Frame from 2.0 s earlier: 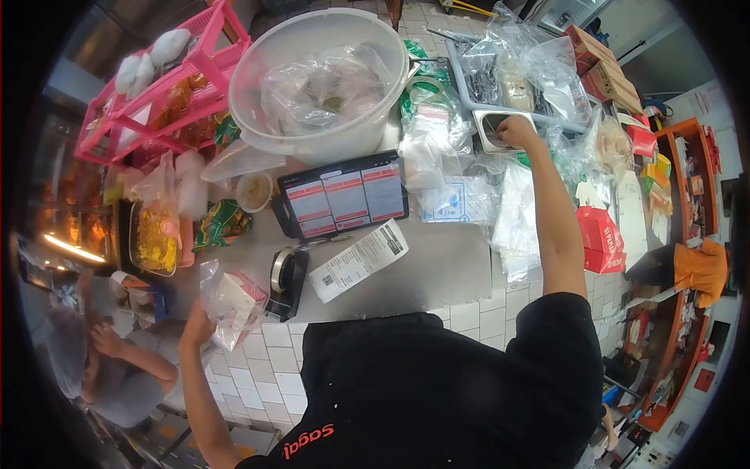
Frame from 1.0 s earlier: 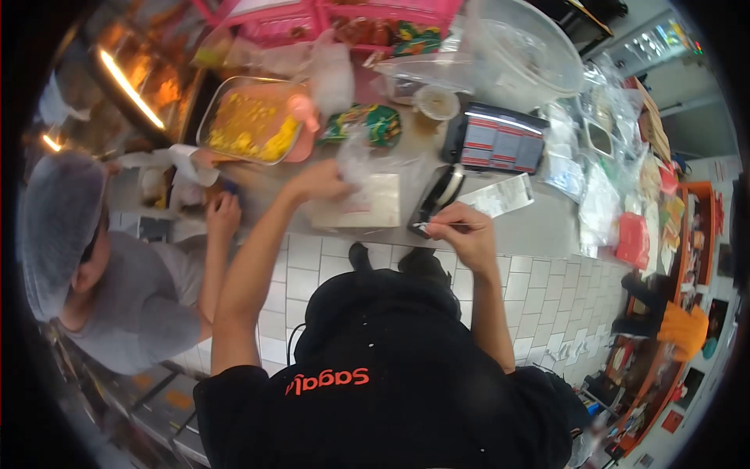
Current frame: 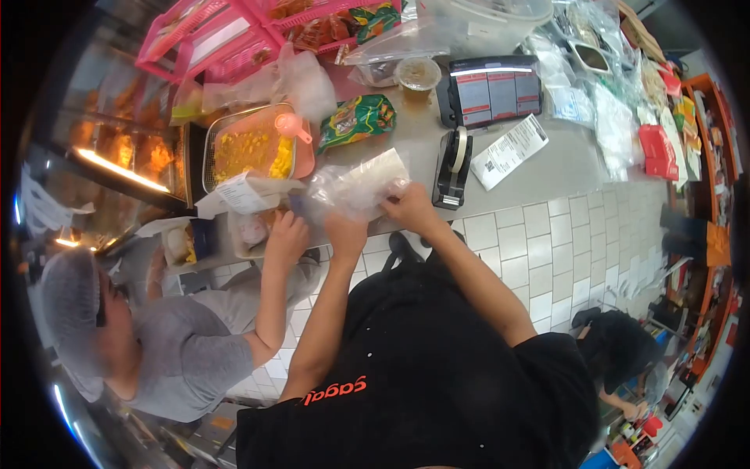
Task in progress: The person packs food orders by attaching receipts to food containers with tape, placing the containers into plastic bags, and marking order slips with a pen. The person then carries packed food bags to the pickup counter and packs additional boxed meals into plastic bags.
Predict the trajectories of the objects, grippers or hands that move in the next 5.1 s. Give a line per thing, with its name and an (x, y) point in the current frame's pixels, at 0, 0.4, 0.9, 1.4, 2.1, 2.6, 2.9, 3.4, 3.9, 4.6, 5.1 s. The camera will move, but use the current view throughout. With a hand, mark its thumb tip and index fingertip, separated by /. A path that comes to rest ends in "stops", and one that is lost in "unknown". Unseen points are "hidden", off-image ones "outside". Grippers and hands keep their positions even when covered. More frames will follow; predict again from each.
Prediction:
long printed receipt: (510, 151) (510, 151) (510, 151) (510, 151) (510, 151) (505, 153) (544, 164) (504, 233) (460, 248) (463, 282) (395, 220)
left hand: (365, 199)/(350, 179) (355, 195)/(338, 179) (355, 192)/(336, 177) (357, 190)/(337, 176) (358, 183)/(337, 171) (407, 208)/(377, 195) (489, 198)/(458, 161) (514, 222)/(504, 215) (477, 242)/(469, 229) (481, 221)/(481, 217) (329, 209)/(319, 211)
right hand: (379, 200)/(379, 195) (378, 180)/(380, 170) (376, 195)/(377, 193) (375, 194)/(376, 191) (374, 203)/(375, 204) (529, 135)/(542, 133) (567, 148)/(570, 124) (526, 244)/(522, 227) (490, 199)/(489, 206) (502, 312)/(508, 313) (430, 183)/(432, 180)

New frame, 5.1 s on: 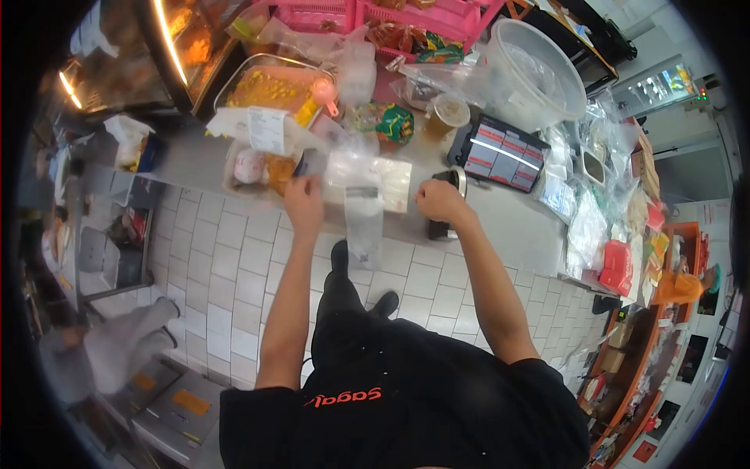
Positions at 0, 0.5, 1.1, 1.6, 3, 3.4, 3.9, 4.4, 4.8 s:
red and white food box in clear bag: (368, 182) (368, 182) (368, 182) (368, 182) (393, 218) (551, 395) outside outside outside
long printed receipt: (364, 226) (364, 226) (364, 232) (368, 230) (350, 218) (540, 376) (489, 468) outside outside
left hand: (319, 182)/(308, 180) (319, 183)/(309, 183) (369, 245)/(363, 237) (374, 269)/(375, 271) (383, 183)/(356, 180) (572, 379)/(573, 374) outside outside outside
right hand: (418, 201)/(420, 200) (422, 189)/(429, 190) (449, 258)/(447, 263) (381, 297)/(384, 307) (415, 289)/(416, 292) (569, 393)/(573, 386) outside outside outside

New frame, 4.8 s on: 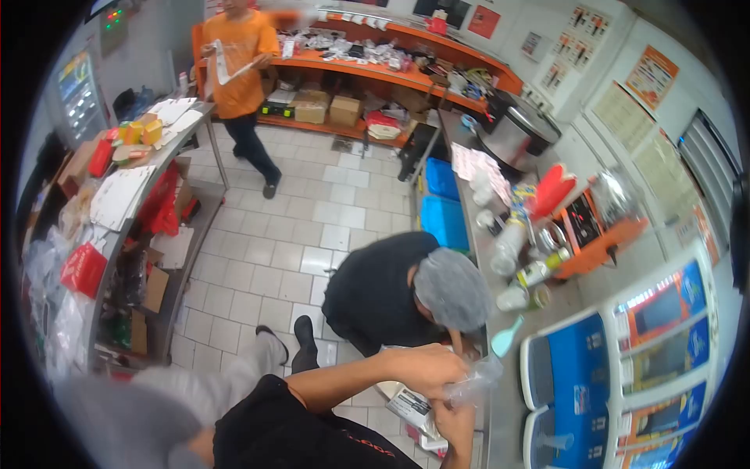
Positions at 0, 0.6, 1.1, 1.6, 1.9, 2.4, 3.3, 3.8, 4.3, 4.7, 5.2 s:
red and white food box in clear bag: (424, 408) (371, 91) (342, 19) outside outside hidden hidden hidden hidden hidden hidden
long printed receipt: (411, 408) (369, 80) (341, 16) outside outside hidden hidden hidden hidden hidden hidden
left hand: (448, 394)/(453, 380) (254, 220)/(246, 227) (262, 168)/(262, 172) (269, 107)/(268, 110) (270, 80)/(269, 84) (290, 94)/(296, 95) (260, 146)/(265, 151) (278, 238)/(283, 233) (254, 378)/(261, 389) unknown
right hand: (431, 395)/(437, 390) (381, 68)/(381, 76) (347, 1)/(347, 5) outside outside (278, 3)/(282, 1) (251, 110)/(249, 115) (181, 228)/(182, 229) (121, 388)/(124, 391) unknown

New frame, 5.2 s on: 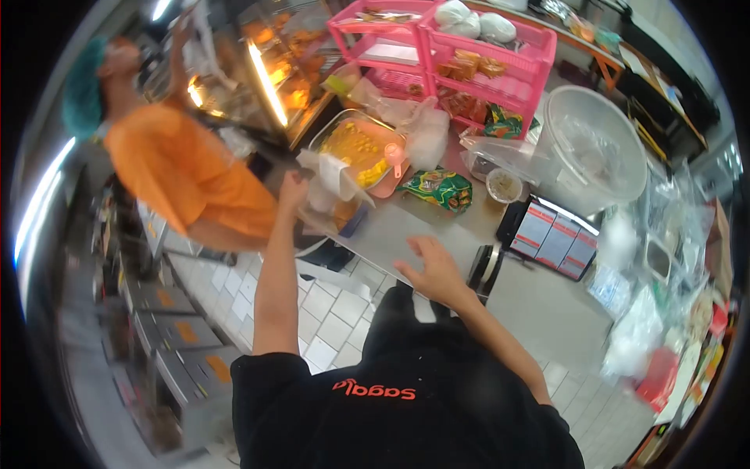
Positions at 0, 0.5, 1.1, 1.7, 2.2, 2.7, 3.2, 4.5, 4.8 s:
orange Mang Katsu meal box: (335, 206) (328, 227) (546, 326) (542, 299) (530, 284) stops
printed order slip: (332, 174) (325, 197) (621, 308) (583, 358) (582, 351) (576, 335) (573, 334) (567, 330) (561, 340)
left hand: (304, 178)/(297, 172) (304, 202)/(304, 206) (537, 307)/(530, 301) (577, 343)/(585, 332) (589, 347)/(599, 323) (575, 346)/(582, 326) (568, 352)/(577, 325) (550, 353)/(558, 325) (551, 354)/(559, 325)
right hand: (398, 266)/(410, 244) (338, 180)/(337, 174) (638, 308)/(650, 288) (595, 365)/(606, 344) (591, 366)/(602, 339) (585, 349)/(593, 334) (644, 285)/(646, 282) (485, 243)/(483, 241) (440, 191)/(446, 184)

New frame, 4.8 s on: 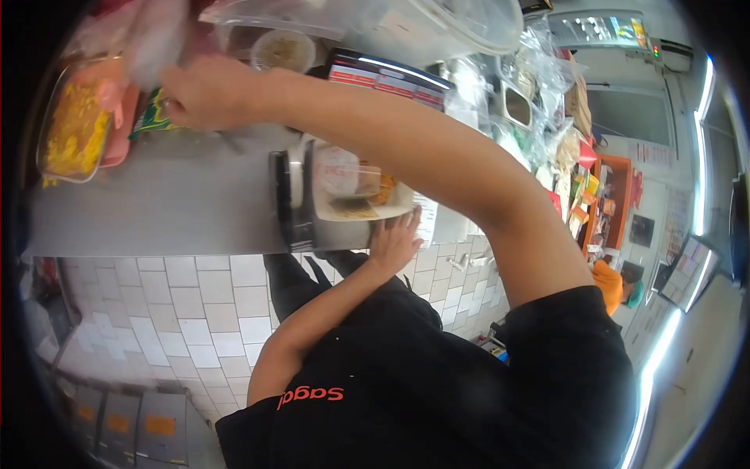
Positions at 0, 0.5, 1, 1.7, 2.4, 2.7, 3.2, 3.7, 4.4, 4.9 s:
orange Mang Katsu meal box: (361, 179) (361, 179) (361, 179) (361, 179) (403, 186) (378, 191) (359, 200) (354, 205) (370, 199) (386, 200)
printed order slip: (424, 219) (422, 206) (421, 206) (428, 208) (460, 193) stops
dark pen: hidden (460, 223) (463, 239) (432, 231) (453, 201) (461, 190) stops
left hand: (422, 242)/(417, 207) (430, 238)/(425, 198) (427, 240)/(426, 197) (427, 255)/(434, 208) (420, 212)/(407, 196) (383, 217)/(362, 183) (359, 209)/(351, 209) (349, 214)/(331, 201) (368, 247)/(373, 221) (382, 240)/(398, 216)
right hand: (170, 117)/(180, 97) (462, 231)/(466, 225) (454, 232)/(460, 231) (436, 235)/(437, 220) (445, 212)/(452, 176) (432, 193)/(446, 178) (442, 196)/(430, 184) (430, 207)/(428, 182) (425, 230)/(428, 213) (421, 237)/(418, 223)

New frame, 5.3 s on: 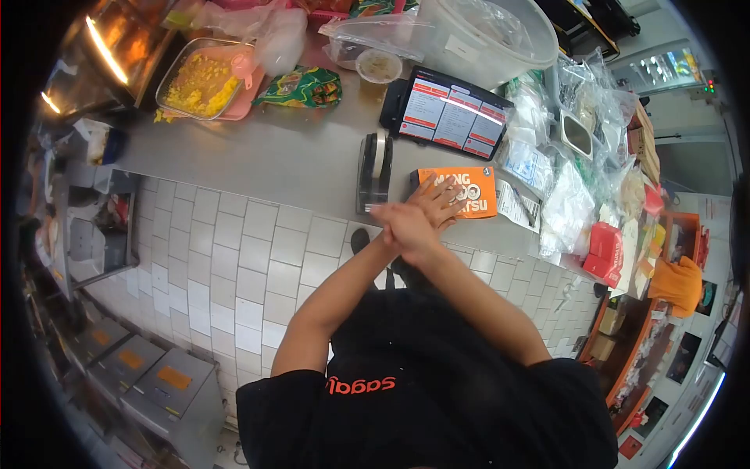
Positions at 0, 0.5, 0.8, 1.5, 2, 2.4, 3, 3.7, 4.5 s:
clear plastic bag: hidden hidden hidden (572, 206) (584, 218) (678, 205) (613, 217) (610, 241) (519, 327)
left hand: (454, 223)/(465, 203) (451, 223)/(462, 203) (451, 220)/(469, 210) (541, 238)/(549, 218) (565, 249)/(565, 228) (594, 243)/(589, 216) (612, 199)/(610, 194) (601, 218)/(591, 204) (524, 317)/(521, 311)
right hand: (374, 211)/(374, 219) (453, 217)/(444, 222) (464, 217)/(460, 229) (565, 214)/(565, 207) (594, 222)/(592, 221) (685, 222)/(685, 214) (628, 199)/(625, 193) (629, 250)/(628, 244) (539, 339)/(536, 332)

